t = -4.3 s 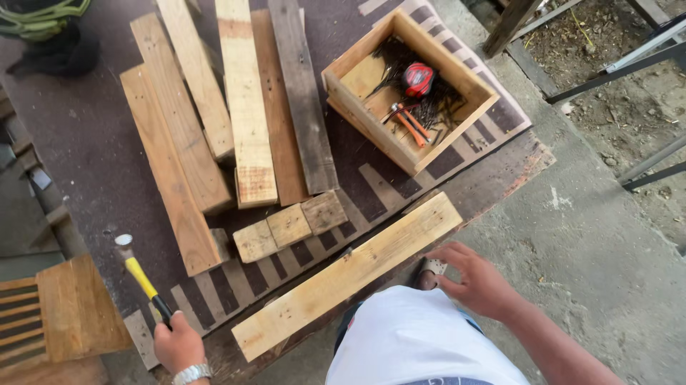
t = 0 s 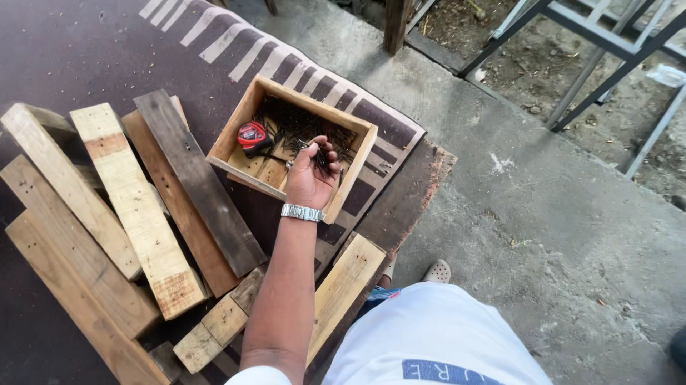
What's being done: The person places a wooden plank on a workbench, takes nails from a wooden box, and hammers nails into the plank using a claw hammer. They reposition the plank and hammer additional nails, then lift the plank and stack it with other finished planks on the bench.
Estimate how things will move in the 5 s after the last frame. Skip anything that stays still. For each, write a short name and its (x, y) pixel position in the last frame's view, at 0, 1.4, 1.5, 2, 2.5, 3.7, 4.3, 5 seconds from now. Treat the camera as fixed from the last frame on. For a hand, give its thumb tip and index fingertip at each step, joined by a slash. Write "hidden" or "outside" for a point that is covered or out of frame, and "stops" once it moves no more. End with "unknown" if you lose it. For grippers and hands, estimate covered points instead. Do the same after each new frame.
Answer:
claw hammer with yellow and black handle: hidden (523, 275) (510, 268) (429, 261) (429, 272) (427, 273) (426, 271) (459, 259)
long pale wooden plank: (332, 303) (332, 303) (332, 303) (325, 337) (322, 332) (315, 330) (309, 332) (304, 338)
handful of dark nails: (320, 159) (365, 316) (353, 307) hidden hidden hidden hidden (326, 284)
left hand: (313, 143)/(322, 137) (356, 309)/(359, 303) (348, 302)/(353, 298) (373, 279)/(328, 254) (372, 280)/(331, 257) (370, 283)/(330, 263) (371, 282)/(329, 260) (338, 278)/(327, 273)
right hand: (531, 371)/(535, 365) (517, 285)/(513, 280) (504, 277)/(498, 267) (424, 263)/(421, 267) (424, 276)/(423, 280) (423, 277)/(426, 280) (420, 275)/(422, 278) (451, 263)/(456, 268)

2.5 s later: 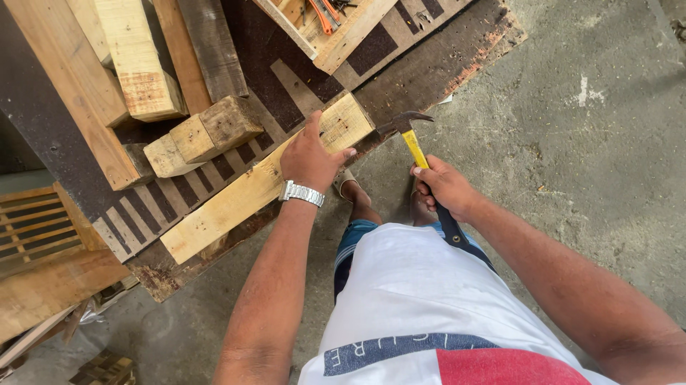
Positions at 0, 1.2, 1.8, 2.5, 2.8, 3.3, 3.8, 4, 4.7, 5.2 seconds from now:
claw hammer with yellow and black handle: (423, 169) (422, 169) (420, 167) (465, 167) (494, 193) (481, 191) (475, 187) (463, 180) (420, 160) (420, 161)
handful of dark nails: hidden hidden hidden (302, 139) (312, 183) (326, 169) (347, 133) hidden hidden hidden
left hand: (355, 154)/(317, 111) (352, 156)/(315, 118) (354, 156)/(315, 115) (316, 136)/(308, 128) (302, 165)/(307, 169) (319, 152)/(325, 147) (358, 129)/(359, 123) stops
right hand: (416, 172)/(413, 175) (414, 172)/(417, 177) (411, 168)/(412, 172) (454, 168)/(457, 175) (483, 193)/(484, 198) (473, 193)/(472, 200) (465, 191)/(459, 191) (455, 188)/(451, 184) (415, 169)/(411, 148) (418, 168)/(422, 161)

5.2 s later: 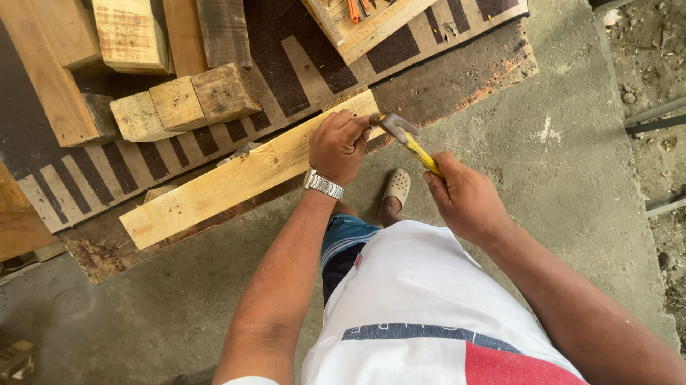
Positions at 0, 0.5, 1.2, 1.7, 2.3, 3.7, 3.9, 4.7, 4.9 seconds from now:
claw hammer with yellow and black handle: (433, 168) (441, 166) (447, 174) (518, 188) (430, 166) (424, 163) (440, 171) (433, 165) (425, 158)
left hand: (371, 128)/(371, 120) (372, 128)/(373, 121) (314, 103)/(302, 110) stops
right hand: (431, 175)/(434, 168) (437, 175)/(443, 175) (441, 189)/(442, 175) (456, 182)/(457, 176) (427, 170)/(438, 173) (425, 177)/(437, 182) (432, 180)/(438, 181) (430, 178)/(440, 178) (424, 164)/(436, 168)

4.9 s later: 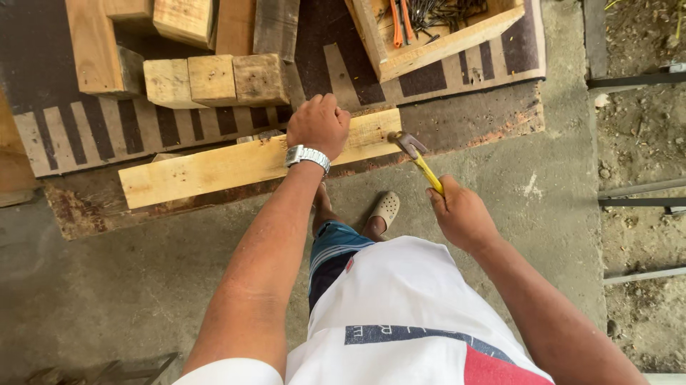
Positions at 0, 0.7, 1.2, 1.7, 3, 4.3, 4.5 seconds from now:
claw hammer with yellow and black handle: (434, 182) (436, 182) (435, 184) (436, 185) (423, 166) (429, 161) (515, 221)
left hand: (338, 110)/(331, 115) (337, 107)/(334, 101) (336, 101)/(335, 94) (351, 108)/(350, 101) (365, 123)/(368, 117) (327, 108)/(320, 115) (329, 108)/(321, 114)
right hand: (432, 187)/(442, 193) (435, 193)/(445, 199) (431, 196)/(442, 201) (432, 198)/(444, 204) (419, 178)/(428, 181) (430, 180)/(437, 186) (470, 217)/(475, 197)

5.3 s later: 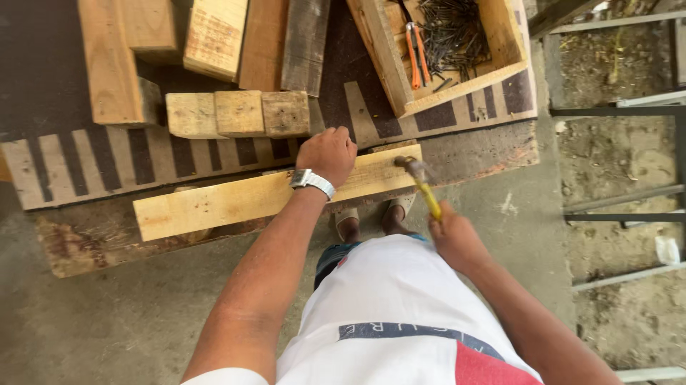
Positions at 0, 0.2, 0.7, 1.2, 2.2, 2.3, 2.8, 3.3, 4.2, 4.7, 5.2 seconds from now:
claw hammer with yellow and black handle: (432, 204) (467, 183) (430, 199) (441, 200) (428, 199) (429, 201) (466, 182) (471, 163) stops
long pale wooden plank: (279, 195) (279, 194) (279, 194) (278, 195) (282, 191) (289, 192) (289, 192) (289, 192) (251, 209) (243, 214) (245, 213)
small wooden block: (187, 190) (187, 190) (187, 190) (187, 190) (187, 190) (187, 190) (187, 190) (187, 190) (175, 242) (177, 243) (170, 241)
left hand: (350, 142)/(342, 146) (350, 143)/(342, 148) (349, 142)/(342, 146) (349, 142)/(342, 146) (350, 138)/(346, 140) (345, 136)/(345, 136) (213, 232)/(208, 227) (230, 282)/(186, 275) (174, 256)/(156, 206) (183, 254)/(160, 203) (182, 257)/(160, 202)
right hand: (434, 213)/(437, 213) (474, 213)/(476, 217) (427, 213)/(436, 215) (451, 216)/(451, 215) (427, 213)/(435, 214) (425, 212)/(431, 214) (460, 200)/(463, 192) (435, 212)/(432, 180) (200, 248)/(161, 200) (191, 253)/(160, 205) (192, 254)/(164, 206)

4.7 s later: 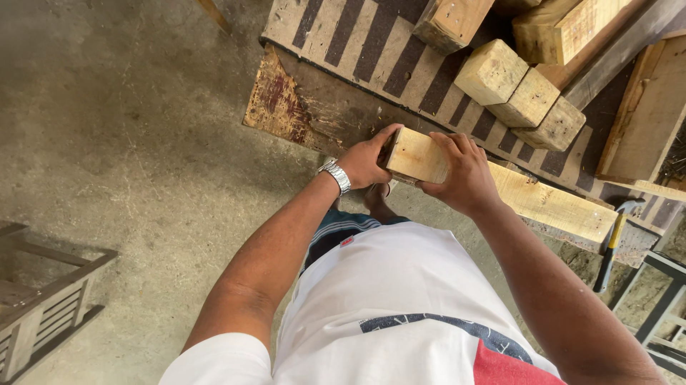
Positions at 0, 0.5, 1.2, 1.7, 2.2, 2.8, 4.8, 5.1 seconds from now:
long pale wooden plank: (501, 188) (502, 188) (502, 189) (502, 189) (503, 191) (503, 190) (530, 203) (530, 203)
handful of dark nails: hidden hidden hidden hidden hidden hidden (362, 263) (374, 251)
small wooden block: (392, 167) (389, 161) (390, 165) (390, 165) (390, 165) (391, 164) (416, 184) (416, 184)
left hand: (389, 178)/(401, 122) (388, 181)/(401, 121) (392, 184)/(401, 123) (391, 184)/(401, 123) (388, 184)/(403, 124) (392, 184)/(403, 125) (366, 247)/(371, 246) (381, 237)/(381, 232)
right hand: (422, 188)/(434, 132) (422, 189)/(434, 135) (421, 189)/(434, 136) (420, 189)/(434, 136) (421, 189)/(434, 136) (423, 189)/(435, 136) (554, 262)/(560, 257) (556, 269)/(557, 268)

